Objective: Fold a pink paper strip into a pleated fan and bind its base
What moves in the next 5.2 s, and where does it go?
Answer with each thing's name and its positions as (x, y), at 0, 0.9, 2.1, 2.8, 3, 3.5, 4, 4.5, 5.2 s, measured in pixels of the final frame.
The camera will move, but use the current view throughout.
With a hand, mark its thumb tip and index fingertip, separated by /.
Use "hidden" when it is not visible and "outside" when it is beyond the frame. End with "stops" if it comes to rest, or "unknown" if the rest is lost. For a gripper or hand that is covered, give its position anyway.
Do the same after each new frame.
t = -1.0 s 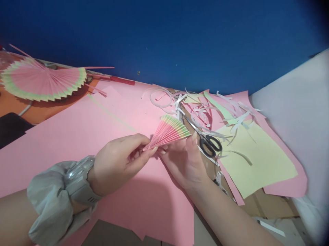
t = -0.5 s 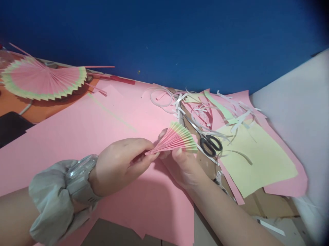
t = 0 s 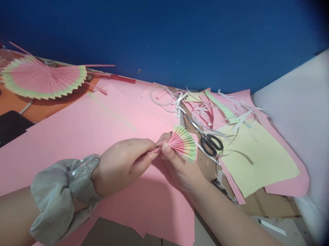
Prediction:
pleated pink paper with yellow-green edges: (177, 143) (175, 143) (166, 139) (167, 145) (166, 142) (160, 146) (159, 147) (161, 141) (157, 149)
left hand: (155, 151)/(150, 160) (160, 156)/(149, 169) (153, 144)/(139, 157) (156, 153)/(156, 166) (155, 148)/(154, 164) (157, 151)/(154, 159) (153, 151)/(150, 162) (151, 146)/(149, 158) (157, 152)/(149, 170)
right hand: (161, 145)/(158, 147) (169, 146)/(159, 150) (173, 139)/(170, 130) (183, 130)/(173, 141) (184, 129)/(176, 138) (174, 136)/(170, 139) (174, 133)/(168, 141) (177, 130)/(172, 137) (164, 147)/(162, 151)

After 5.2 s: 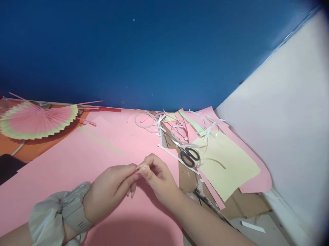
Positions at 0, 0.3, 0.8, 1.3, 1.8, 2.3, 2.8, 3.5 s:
pleated pink paper with yellow-green edges: (139, 170) (143, 165) (145, 163) (142, 164) (136, 152) (127, 154) (128, 158) (135, 169)
left hand: (140, 173)/(135, 191) (139, 169)/(135, 186) (139, 168)/(142, 180) (142, 168)/(145, 179) (132, 154)/(139, 157) (122, 146)/(127, 154) (127, 150)/(126, 158) (127, 150)/(133, 152)
right hand: (142, 169)/(143, 172) (151, 155)/(149, 161) (156, 150)/(153, 158) (150, 157)/(144, 154) (150, 154)/(149, 156) (152, 152)/(149, 149) (146, 169)/(146, 144) (145, 164)/(141, 174)

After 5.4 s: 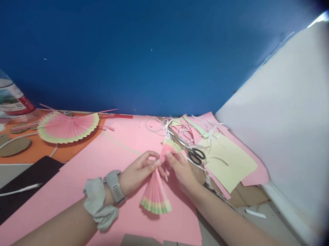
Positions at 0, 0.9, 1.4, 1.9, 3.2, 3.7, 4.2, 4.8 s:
pleated pink paper with yellow-green edges: (158, 167) (143, 161) (145, 160) (145, 162) (147, 168) (144, 172) (145, 175) (145, 168)
curled white tape strip: (156, 126) (145, 128) (155, 146) (156, 153) (163, 169) (167, 166) (167, 168) (166, 170)
left hand: (162, 160)/(162, 161) (145, 144)/(150, 155) (145, 145)/(153, 151) (153, 150)/(158, 156) (157, 156)/(151, 170) (165, 167)/(164, 177) (167, 170)/(165, 175) (160, 157)/(159, 161)
right hand: (166, 152)/(164, 156) (148, 131)/(148, 133) (168, 164)/(161, 166) (161, 171)/(155, 170) (170, 159)/(166, 153) (171, 156)/(165, 157) (173, 156)/(166, 159) (167, 191)/(159, 175)

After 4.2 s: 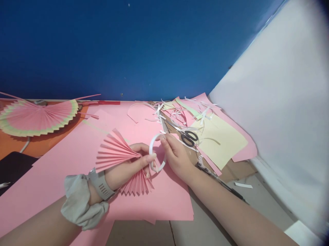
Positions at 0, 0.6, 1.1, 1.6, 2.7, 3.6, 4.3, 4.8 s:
pleated pink paper with yellow-green edges: (132, 160) (132, 153) (128, 151) (130, 153) (123, 145) (129, 152) (127, 151) (133, 162)
curled white tape strip: (158, 152) (155, 153) (134, 148) (146, 147) (134, 148) (151, 151) (142, 147) (157, 144)
left hand: (156, 153)/(154, 158) (149, 140)/(148, 145) (147, 143)/(147, 148) (143, 139)/(145, 132) (138, 132)/(140, 140) (144, 143)/(143, 144) (143, 137)/(143, 140) (157, 154)/(154, 155)
right hand: (162, 139)/(156, 142) (156, 174)/(146, 158) (147, 168)/(146, 159) (155, 159)/(156, 164) (149, 164)/(146, 159) (158, 163)/(148, 161) (156, 161)/(155, 166) (170, 139)/(163, 137)

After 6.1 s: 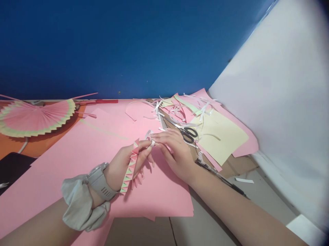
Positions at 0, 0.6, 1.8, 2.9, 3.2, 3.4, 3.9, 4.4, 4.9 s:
pleated pink paper with yellow-green edges: (134, 163) (133, 161) (124, 144) (133, 149) (133, 151) (137, 151) (141, 158) (136, 152) (135, 150)
curled white tape strip: (151, 139) (153, 139) (159, 127) (163, 133) (159, 146) (160, 143) (162, 144) (156, 143) (150, 134)
left hand: (152, 146)/(155, 150) (153, 148)/(155, 148) (133, 135)/(138, 124) (144, 136)/(149, 136) (142, 138)/(142, 145) (145, 141)/(146, 147) (153, 149)/(153, 160) (147, 139)/(150, 145) (146, 138)/(148, 143)
right hand: (158, 145)/(152, 143) (157, 145)/(155, 140) (176, 126)/(174, 133) (179, 134)/(178, 145) (170, 144)/(170, 150) (175, 141)/(171, 147) (175, 136)/(170, 143) (169, 149)/(166, 152) (152, 149)/(146, 149)

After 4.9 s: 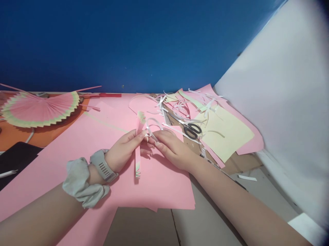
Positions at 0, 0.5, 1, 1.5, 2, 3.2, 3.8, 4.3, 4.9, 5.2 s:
pleated pink paper with yellow-green edges: (138, 143) (136, 144) (137, 144) (144, 155) (144, 156) (143, 149) (148, 152) stops
curled white tape strip: (153, 128) (154, 132) (163, 120) (168, 127) (177, 130) (184, 124) (167, 136) (166, 134) (164, 133) (164, 134)
left hand: (149, 132)/(151, 137) (146, 130)/(148, 137) (146, 132)/(148, 140) (156, 144)/(159, 157) (156, 143)/(162, 156) (154, 138)/(161, 139) (154, 144)/(164, 146) (154, 158)/(166, 139) (152, 159)/(166, 142) (152, 153)/(165, 148)
right hand: (155, 143)/(149, 143) (155, 141)/(155, 150) (165, 132)/(161, 132) (169, 131)/(158, 122) (174, 134)/(162, 123) (173, 125)/(172, 128) (158, 147)/(156, 149) (158, 144)/(154, 147) (153, 145)/(153, 146) (154, 143)/(153, 143)

